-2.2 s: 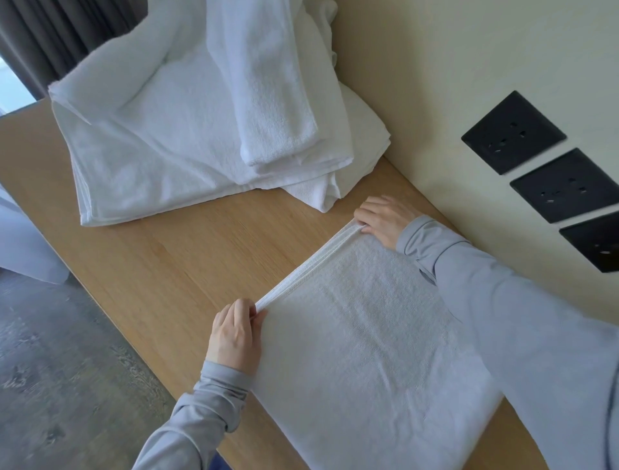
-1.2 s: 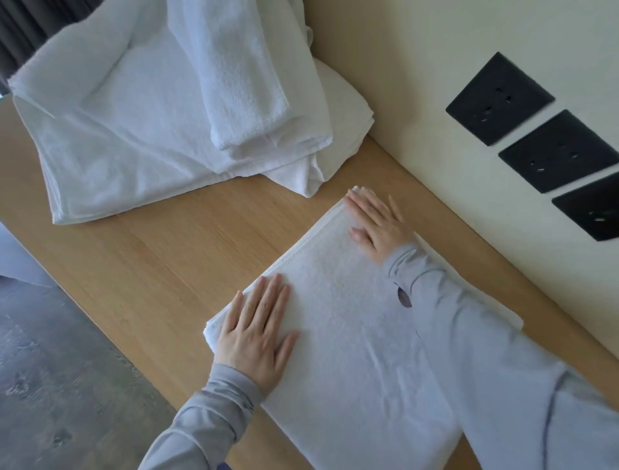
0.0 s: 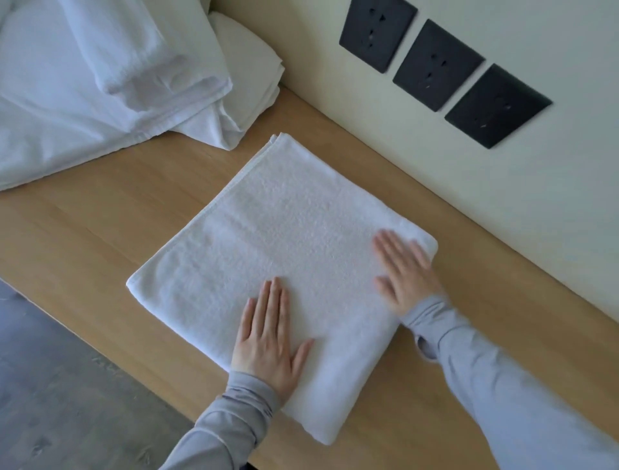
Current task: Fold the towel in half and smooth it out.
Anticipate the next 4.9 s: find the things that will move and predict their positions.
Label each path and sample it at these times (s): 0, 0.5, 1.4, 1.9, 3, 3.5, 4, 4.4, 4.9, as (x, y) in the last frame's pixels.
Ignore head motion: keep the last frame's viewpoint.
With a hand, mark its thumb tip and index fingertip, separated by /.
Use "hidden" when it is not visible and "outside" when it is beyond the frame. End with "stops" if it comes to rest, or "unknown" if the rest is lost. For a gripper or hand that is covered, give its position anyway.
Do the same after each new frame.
white towel: (285, 271) (286, 272) (293, 285) (290, 285) (287, 285) (293, 289) (378, 345) (388, 346) (383, 346)
left hand: (309, 335)/(279, 296) (382, 397)/(377, 341) (316, 398)/(322, 440) (302, 400)/(311, 426) (236, 337)/(193, 347) (204, 303)/(221, 328) (311, 257)/(292, 245) (348, 337)/(337, 294) (253, 433)/(319, 382)
right hand: (376, 276)/(376, 241) (387, 256)/(392, 228) (406, 232)/(413, 228) (404, 225)/(413, 228) (353, 205)/(370, 187) (352, 209)/(379, 191) (465, 380)/(481, 395) (423, 375)/(439, 340) outside/(404, 451)

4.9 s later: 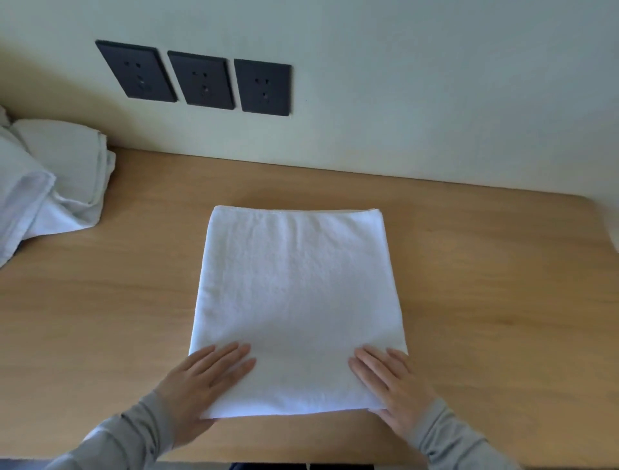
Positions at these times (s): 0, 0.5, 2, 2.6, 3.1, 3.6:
white towel: (298, 305) (298, 258) (292, 239) stops
left hand: (216, 436)/(253, 363) (206, 255)/(216, 239) (248, 224)/(238, 200) (258, 302)/(273, 235) (261, 273)/(257, 218) (243, 229)/(231, 198)
right hand: (372, 432)/(355, 373) (382, 269)/(374, 257) (339, 225)/(350, 199) (316, 287)/(303, 232) (347, 275)/(357, 231) (348, 231)/(359, 205)

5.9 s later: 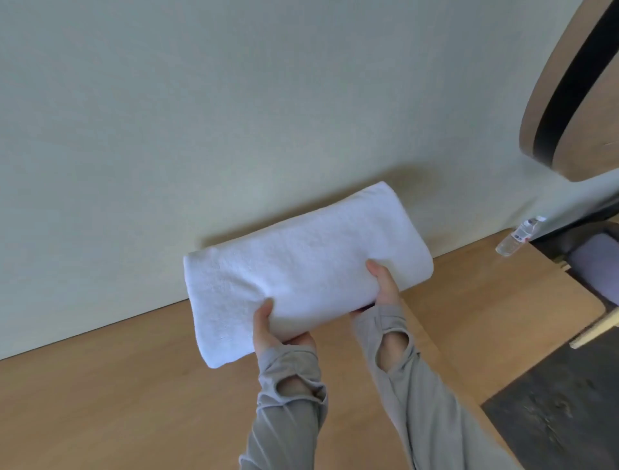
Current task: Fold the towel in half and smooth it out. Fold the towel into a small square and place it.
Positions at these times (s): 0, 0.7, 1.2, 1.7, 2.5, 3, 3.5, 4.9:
white towel: (308, 271) (297, 301) (300, 300) (295, 301) (302, 297) (301, 283) stops
left hand: (274, 294)/(273, 297) (274, 302)/(279, 329) (207, 278)/(207, 299) (216, 278)/(218, 292) (276, 305)/(253, 278) (180, 305)/(166, 279) outside unknown
right hand: (363, 265)/(361, 267) (343, 282)/(352, 309) (373, 243)/(377, 256) (358, 238)/(363, 242) (341, 276)/(341, 250) (314, 246)/(318, 218) outside unknown

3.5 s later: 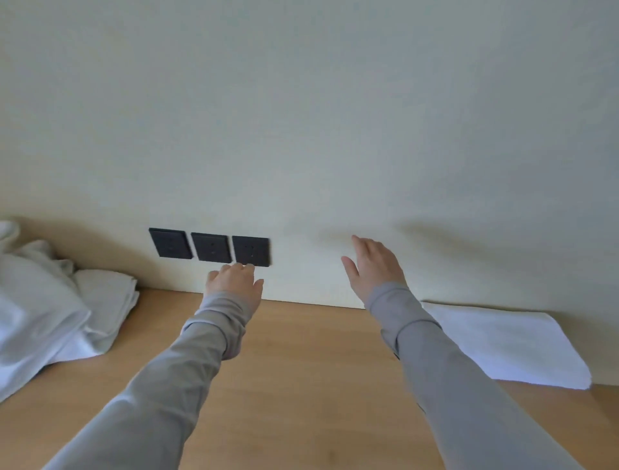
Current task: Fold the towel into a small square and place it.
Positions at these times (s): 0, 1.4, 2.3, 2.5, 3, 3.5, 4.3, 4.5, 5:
white towel: (34, 315) outside outside outside (211, 392) (281, 429) (257, 414) (241, 408) (241, 419)
left hand: (260, 274)/(251, 267) outside outside outside (141, 278)/(112, 276) (215, 406)/(193, 366) (113, 455)/(105, 448) (101, 435)/(102, 442) (114, 449)/(96, 465)
right hand: (346, 255)/(354, 238) outside outside (15, 217)/(36, 215) (355, 330)/(373, 314) (325, 412)/(334, 374) outside (114, 446)/(109, 447) (133, 410)/(133, 417)

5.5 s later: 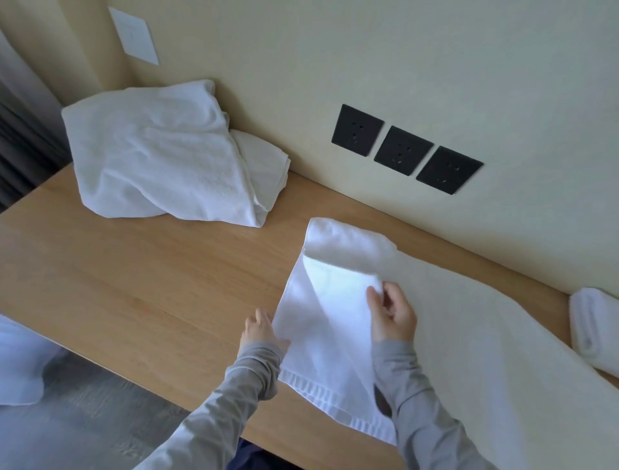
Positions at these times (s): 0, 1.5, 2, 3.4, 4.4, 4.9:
white towel: (445, 354) (456, 358) (454, 357) (431, 314) (388, 303) (351, 294)
left hand: (287, 337)/(271, 319) (278, 334)/(260, 314) (317, 320)/(310, 320) (327, 337)/(326, 315) (304, 343)/(305, 321) (243, 311)/(244, 297)
right hand: (369, 285)/(378, 305) (348, 316)/(342, 318) (335, 339)/(327, 333) (366, 280)/(330, 268) (339, 238)/(309, 248) (348, 221)/(354, 199)

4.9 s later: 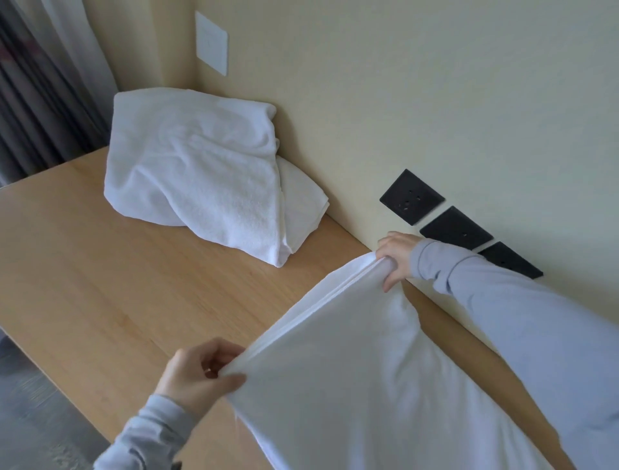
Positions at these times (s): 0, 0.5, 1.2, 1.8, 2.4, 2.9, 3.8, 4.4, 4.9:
white towel: (368, 388) (378, 376) outside hidden hidden hidden hidden hidden hidden
left hand: (244, 390)/(247, 362) (243, 296)/(260, 283) unknown
right hand: (379, 293)/(390, 270) (466, 259)/(477, 250) unknown

